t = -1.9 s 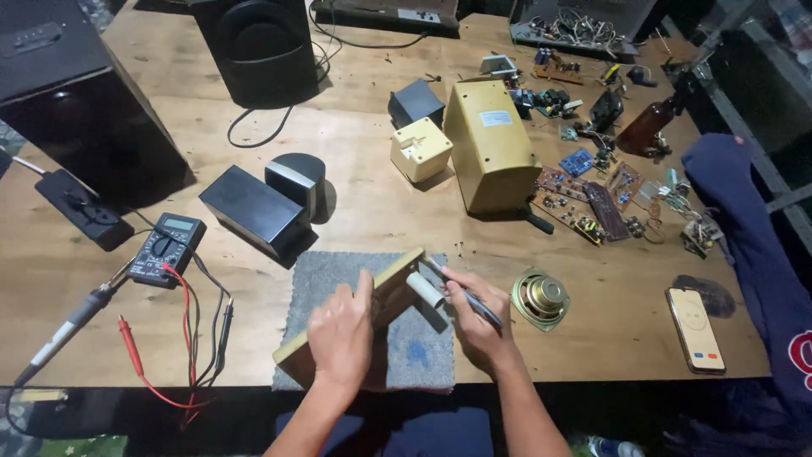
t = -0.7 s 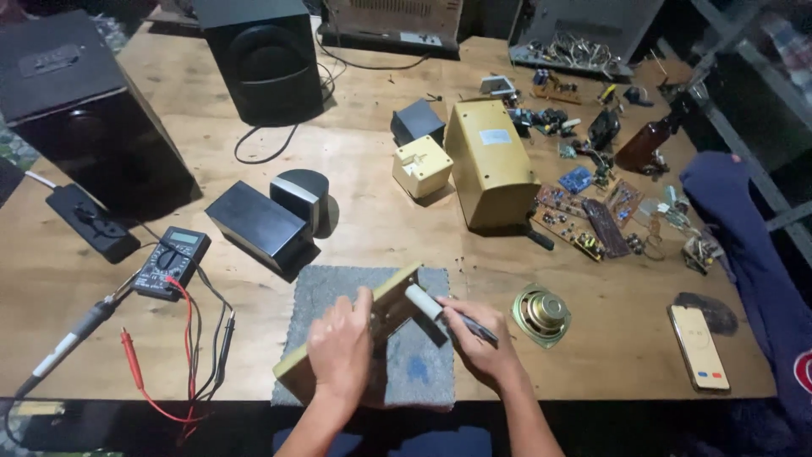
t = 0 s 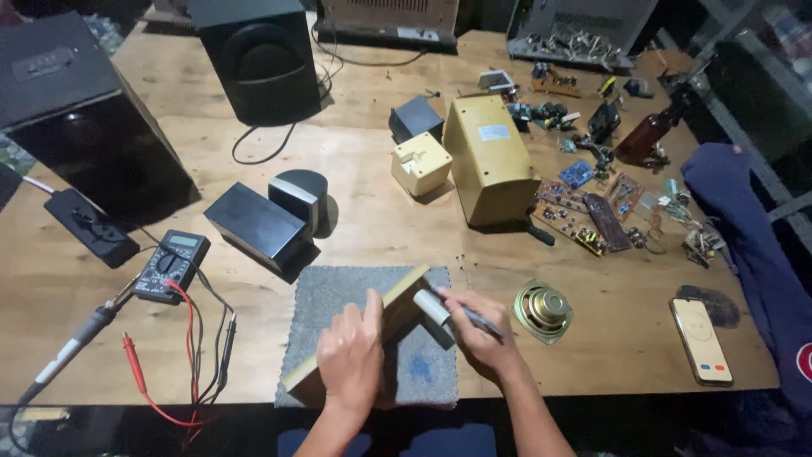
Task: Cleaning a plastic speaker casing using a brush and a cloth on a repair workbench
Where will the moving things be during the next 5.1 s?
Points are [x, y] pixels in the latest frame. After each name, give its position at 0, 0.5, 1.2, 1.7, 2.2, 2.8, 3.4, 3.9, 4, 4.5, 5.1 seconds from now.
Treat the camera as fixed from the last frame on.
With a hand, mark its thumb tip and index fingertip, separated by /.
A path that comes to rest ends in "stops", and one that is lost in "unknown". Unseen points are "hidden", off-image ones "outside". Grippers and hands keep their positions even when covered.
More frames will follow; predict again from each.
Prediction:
beige speaker front panel with port tube: [363, 328] [364, 331] [363, 331] [367, 334] [367, 341] [369, 341] [365, 336] [362, 335] [365, 336] [367, 339] [370, 345]
small dark-handled brush: [464, 311] [467, 322] [463, 321] [472, 326] [469, 326] [476, 336] [477, 331] [477, 318] [475, 320] [474, 323] [478, 335]
left hand: [344, 313]/[367, 298] [356, 307]/[368, 298] [357, 303]/[366, 299] [360, 308]/[372, 300] [359, 311]/[370, 306] [359, 312]/[371, 312] [359, 303]/[366, 307] [360, 302]/[367, 301] [362, 305]/[369, 309] [361, 309]/[371, 308] [367, 313]/[373, 314]
right hand: [451, 307]/[442, 292] [453, 321]/[442, 312] [450, 319]/[438, 312] [457, 321]/[445, 311] [459, 328]/[446, 307] [462, 326]/[455, 322] [472, 329]/[464, 324] [479, 316]/[474, 313] [474, 323]/[466, 317] [468, 324]/[460, 320] [467, 338]/[459, 337]

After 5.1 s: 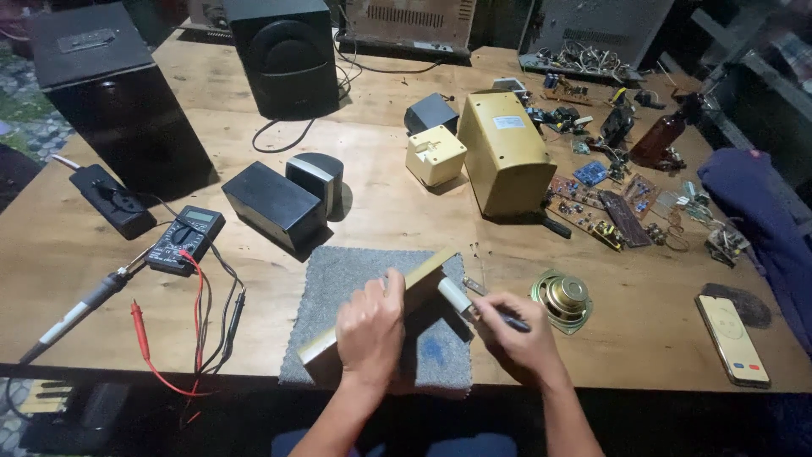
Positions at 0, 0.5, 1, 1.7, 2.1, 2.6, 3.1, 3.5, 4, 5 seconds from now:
small dark-handled brush: [492, 308] [504, 299] [496, 297] [505, 295] [497, 303] [471, 316] [474, 315] [477, 337] [466, 326] [456, 344]
right hand: [481, 311]/[472, 311] [501, 297]/[495, 296] [492, 296]/[482, 293] [505, 289]/[498, 289] [496, 299]/[489, 298] [464, 320]/[469, 297] [468, 323]/[472, 312] [465, 335]/[466, 322] [458, 327]/[458, 318] [449, 346]/[449, 342]

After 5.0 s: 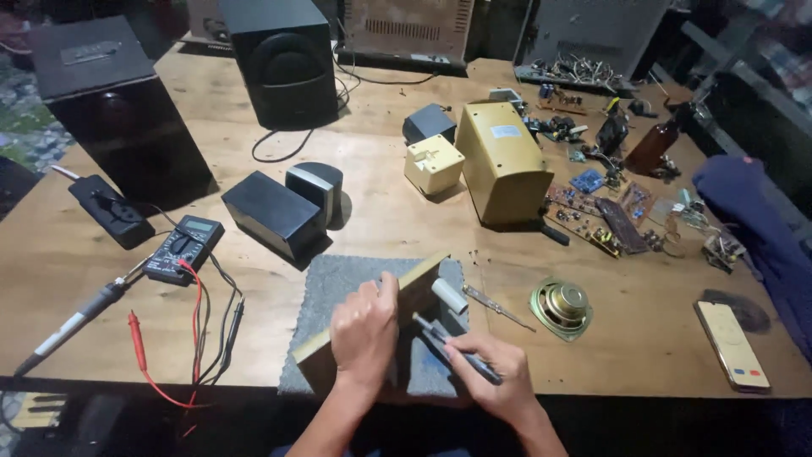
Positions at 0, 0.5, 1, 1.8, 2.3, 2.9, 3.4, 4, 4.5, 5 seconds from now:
beige speaker front panel with port tube: [374, 315] [374, 315] [371, 312] [366, 312] [379, 278] [372, 264] [341, 278] [332, 274] [325, 268] [334, 281]
small dark-handled brush: [457, 349] [467, 335] [461, 330] [489, 324] [497, 300] [457, 304] [417, 304] [399, 321] [393, 318] [416, 315]
left hand: [366, 285]/[378, 284] [363, 286]/[376, 286] [365, 276]/[373, 282] [356, 286]/[367, 289] [345, 283]/[357, 274] [339, 300]/[352, 291] [324, 291]/[331, 327] [313, 292]/[314, 320] [310, 284]/[310, 305] [315, 289]/[315, 314]
right hand: [449, 352]/[449, 347] [463, 340]/[465, 336] [453, 335]/[453, 325] [479, 321]/[475, 317] [490, 303]/[494, 297] [447, 305]/[451, 298] [404, 302]/[404, 301] [391, 320]/[392, 320] [392, 319]/[387, 318] [409, 302]/[407, 315]

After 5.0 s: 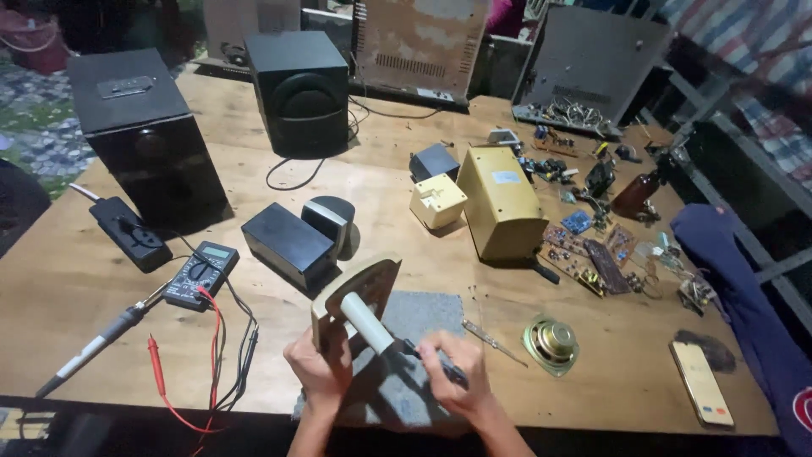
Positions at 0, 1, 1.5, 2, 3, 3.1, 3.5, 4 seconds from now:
beige speaker front panel with port tube: [354, 317] [392, 325] [434, 321] [433, 321] [432, 311] [429, 310] [425, 302] [434, 294]
small dark-handled brush: [431, 357] [452, 376] [479, 368] [483, 366] [477, 357] [475, 358] [503, 366] [466, 360]
left hand: [338, 325]/[334, 348] [372, 332]/[379, 359] [421, 336]/[416, 346] [437, 387]/[423, 283] [423, 306]/[446, 245] [427, 308]/[449, 251] [412, 302]/[438, 243] [422, 282]/[447, 238]
right hand: [427, 345]/[423, 356] [432, 377]/[430, 339] [444, 356]/[459, 322] [446, 347]/[453, 318] [436, 336]/[444, 304] [435, 339]/[441, 306] [545, 340]/[495, 330] [463, 366]/[456, 359]

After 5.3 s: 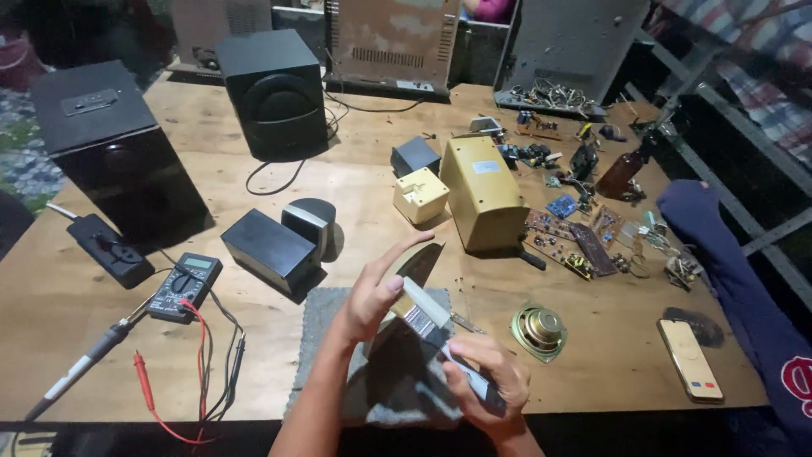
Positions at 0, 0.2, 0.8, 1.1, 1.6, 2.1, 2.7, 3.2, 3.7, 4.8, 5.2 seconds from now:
small dark-handled brush: [453, 357] [424, 368] [443, 365] [438, 363] [445, 349] [480, 331] [483, 305] [458, 320] [457, 329] [491, 309] [474, 339]
left hand: [402, 277]/[432, 237] [375, 269]/[407, 227] [401, 276]/[429, 234] [395, 273]/[423, 231] [395, 277]/[424, 233] [401, 277]/[431, 234] [405, 282]/[432, 236] [393, 275]/[421, 231] [399, 280]/[427, 236] [404, 277]/[432, 237] [406, 281]/[434, 238]
right hand: [448, 367]/[454, 348] [412, 370]/[409, 368] [429, 365]/[425, 363] [425, 356]/[423, 358] [431, 353]/[432, 356] [470, 317]/[460, 323] [485, 295]/[474, 300] [447, 307]/[441, 321] [446, 312]/[437, 329] [509, 311]/[488, 303] [468, 322]/[447, 319]

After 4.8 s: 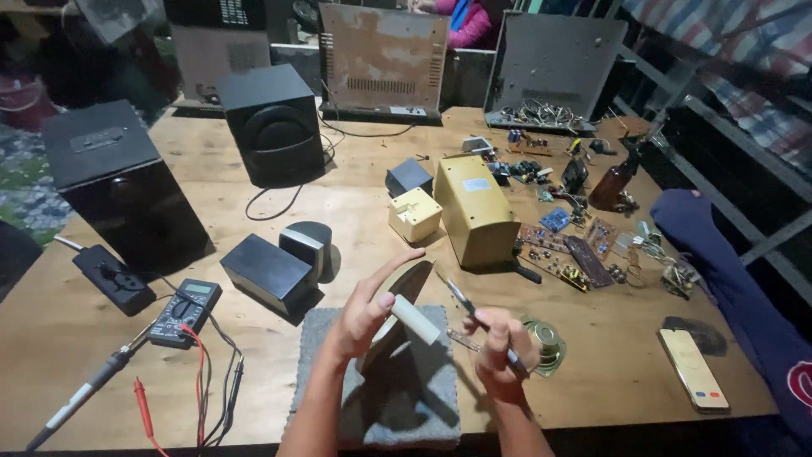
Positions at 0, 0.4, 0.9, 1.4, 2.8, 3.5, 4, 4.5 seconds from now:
beige speaker front panel with port tube: [393, 311] [395, 313] [393, 315] [398, 343] [386, 311] [363, 308] [334, 317] [337, 324]
small dark-handled brush: [483, 324] [469, 355] [472, 347] [475, 378] [458, 354] [451, 330] [438, 340] [469, 325]
left hand: [393, 295]/[422, 255] [395, 298]/[424, 256] [393, 300]/[420, 256] [405, 385]/[411, 288] [346, 323]/[379, 352] [313, 325]/[351, 354] [298, 350]/[349, 370] [292, 355]/[342, 365]
right hand: [500, 325]/[481, 319] [462, 338]/[442, 336] [474, 332]/[455, 338] [466, 352]/[432, 338] [457, 330]/[437, 337] [441, 321]/[435, 324] [431, 372]/[430, 348] [474, 345]/[476, 327]

